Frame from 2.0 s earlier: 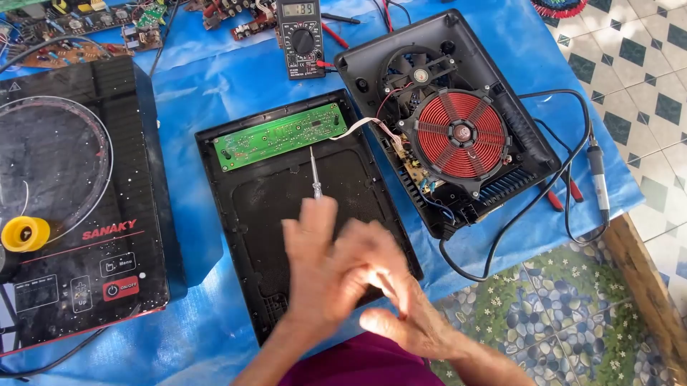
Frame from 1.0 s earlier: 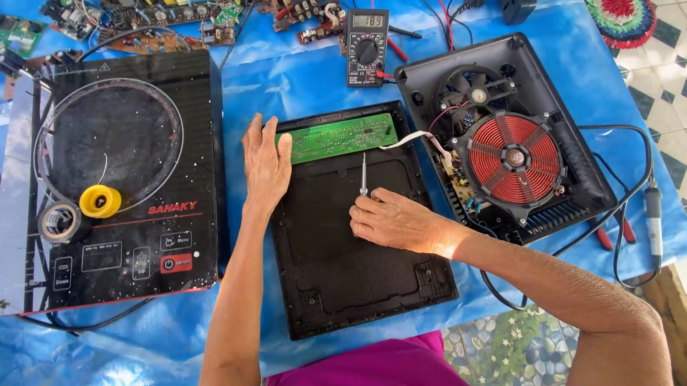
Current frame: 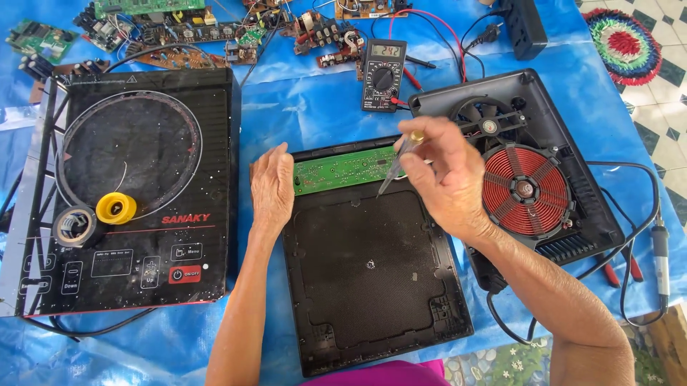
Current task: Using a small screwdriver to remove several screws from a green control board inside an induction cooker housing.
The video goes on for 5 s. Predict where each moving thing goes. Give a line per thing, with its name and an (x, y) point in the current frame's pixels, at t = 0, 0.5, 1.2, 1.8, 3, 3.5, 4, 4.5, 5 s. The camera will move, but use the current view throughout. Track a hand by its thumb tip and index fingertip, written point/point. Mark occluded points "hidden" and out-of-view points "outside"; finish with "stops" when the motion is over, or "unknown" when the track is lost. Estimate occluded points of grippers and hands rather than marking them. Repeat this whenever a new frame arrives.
small clear-handled screwdriver with brass cap: (397, 164) (514, 110) (324, 147) (328, 128) (361, 143) (388, 136) (386, 140) (387, 144) (382, 141)
left hand: (284, 155)/(288, 141) (313, 208)/(296, 176) (299, 213)/(282, 193) (293, 169)/(287, 147) (355, 161)/(354, 165) (377, 159)/(368, 163) (372, 160)/(369, 157) (370, 160)/(370, 154) (374, 155)/(356, 165)
right hand: (403, 150)/(404, 123) (554, 90)/(549, 62) (318, 148)/(321, 132) (312, 121)/(313, 108) (340, 141)/(349, 140) (371, 139)/(377, 137) stops

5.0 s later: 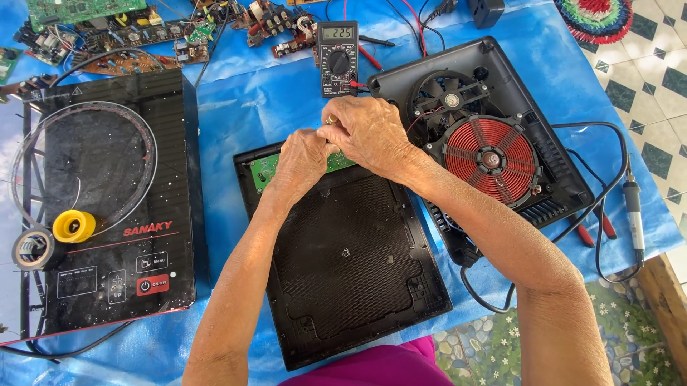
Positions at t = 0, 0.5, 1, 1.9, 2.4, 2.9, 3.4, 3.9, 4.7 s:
left hand: (337, 142)/(320, 154) (334, 146)/(317, 159) (330, 147)/(316, 159) (326, 148)/(322, 152) (334, 144)/(325, 149) (342, 143)/(328, 150) (335, 142)/(331, 140) (340, 137)/(340, 136) (346, 136)/(329, 136)
right hand: (321, 126)/(330, 124) (320, 127)/(328, 126) (320, 127)/(328, 128) (319, 135)/(325, 133) (319, 137)/(338, 126) (318, 111)/(343, 125) (333, 92)/(323, 99) (299, 74)/(323, 111) (317, 114)/(334, 103)

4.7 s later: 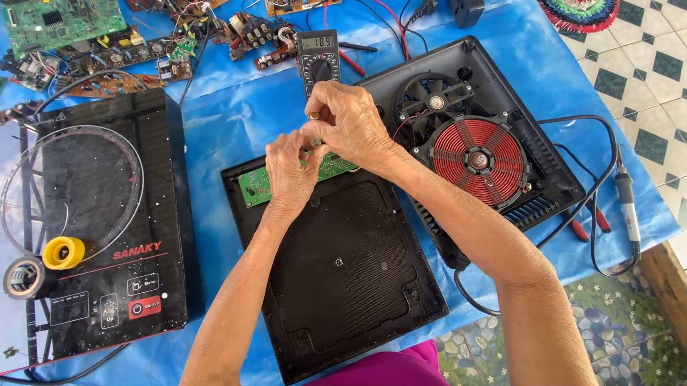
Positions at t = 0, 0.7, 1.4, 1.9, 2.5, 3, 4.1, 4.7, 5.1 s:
small clear-handled screwdriver with brass cap: (317, 129) (316, 129) (316, 132) (318, 137) (315, 138) (310, 146) (453, 143) (338, 142) (252, 156)
left hand: (329, 146)/(312, 147) (335, 140)/(316, 141) (330, 143)/(319, 140) (325, 151)/(317, 150) (317, 167)/(312, 164) (317, 158)/(313, 160) (17, 263)/(30, 255) (116, 222)/(115, 204) (249, 181)/(250, 161)
right hand: (295, 129)/(312, 117) (306, 127)/(315, 118) (311, 129)/(315, 123) (316, 124)/(313, 121) (312, 126)/(320, 119) (311, 132)/(306, 126) (471, 126)/(469, 109) (343, 124)/(337, 103) (241, 151)/(237, 140)

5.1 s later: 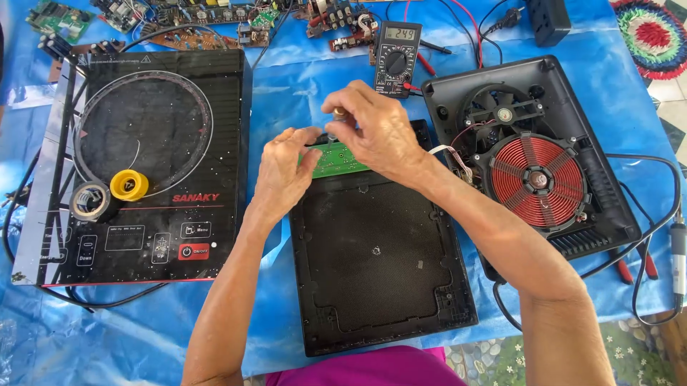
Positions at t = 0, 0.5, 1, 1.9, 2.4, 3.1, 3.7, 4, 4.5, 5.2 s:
small clear-handled screwdriver with brass cap: (335, 127) (300, 125) (296, 126) (293, 127) (295, 121) (295, 125) (299, 122) (297, 119) stops
left hand: (317, 152)/(322, 133) (296, 146)/(300, 145) (287, 147)/(291, 149) (285, 146)/(290, 149) (295, 144)/(292, 144) (299, 144)/(294, 146) (302, 146)/(292, 148) (302, 142)/(296, 141) (299, 140)/(294, 141) (298, 143)/(292, 145)
right hand: (326, 120)/(327, 108) (287, 121)/(289, 109) (282, 122)/(285, 111) (279, 122)/(281, 111) (279, 113)/(288, 102) (277, 113)/(285, 100) (283, 106)/(300, 97) (284, 103)/(292, 93) (286, 106)/(287, 94) (283, 111)/(283, 101)

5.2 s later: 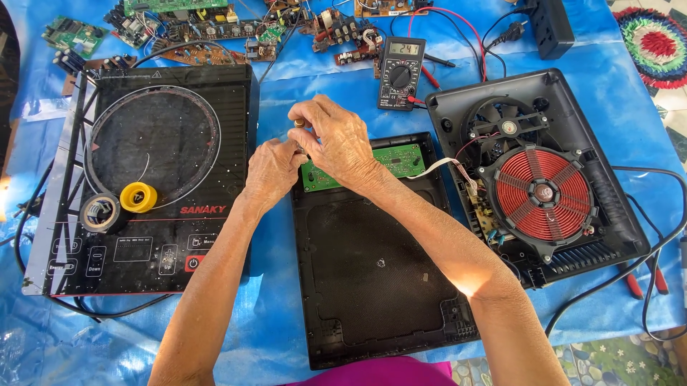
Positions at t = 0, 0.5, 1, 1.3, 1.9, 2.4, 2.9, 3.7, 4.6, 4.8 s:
left hand: (305, 156)/(298, 157) (307, 159)/(300, 160) (303, 151)/(296, 158) (309, 150)/(299, 155) (305, 147)/(298, 151) (300, 150)/(294, 157) (298, 155)/(297, 160) (301, 150)/(300, 153) (301, 159)/(303, 160) (293, 167)/(297, 168)

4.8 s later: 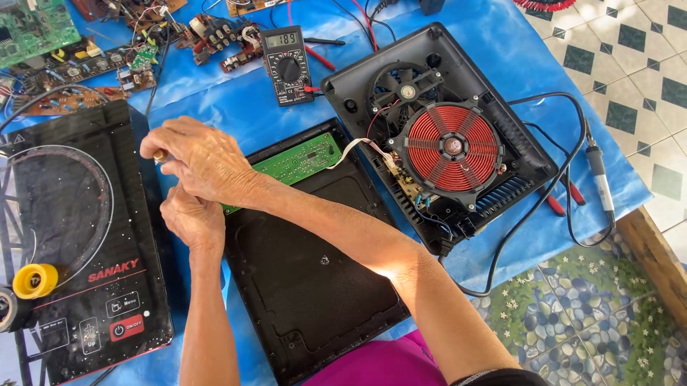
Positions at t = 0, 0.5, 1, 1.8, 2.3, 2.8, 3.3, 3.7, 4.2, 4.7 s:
small clear-handled screwdriver with brass cap: (170, 169) (179, 164) (189, 164) (176, 163) (169, 166) (165, 167) (163, 172) (163, 172) (162, 173) (171, 165)
left hand: (201, 195)/(205, 194) (208, 183)/(207, 192) (203, 189)/(202, 193) (207, 181)/(201, 187) (202, 181)/(196, 186) (200, 181)/(195, 183) (195, 180)/(193, 185) (195, 182)/(196, 182) (194, 181)/(191, 174) (208, 186)/(205, 188)
right hand: (161, 168)/(149, 155) (161, 161)/(151, 140) (164, 152)/(161, 140) (159, 158)/(147, 147) (152, 159)/(141, 151) (149, 162)/(140, 153) (142, 170)/(145, 154) (142, 171)/(144, 156) (138, 171)/(142, 155) (145, 158)/(151, 145)

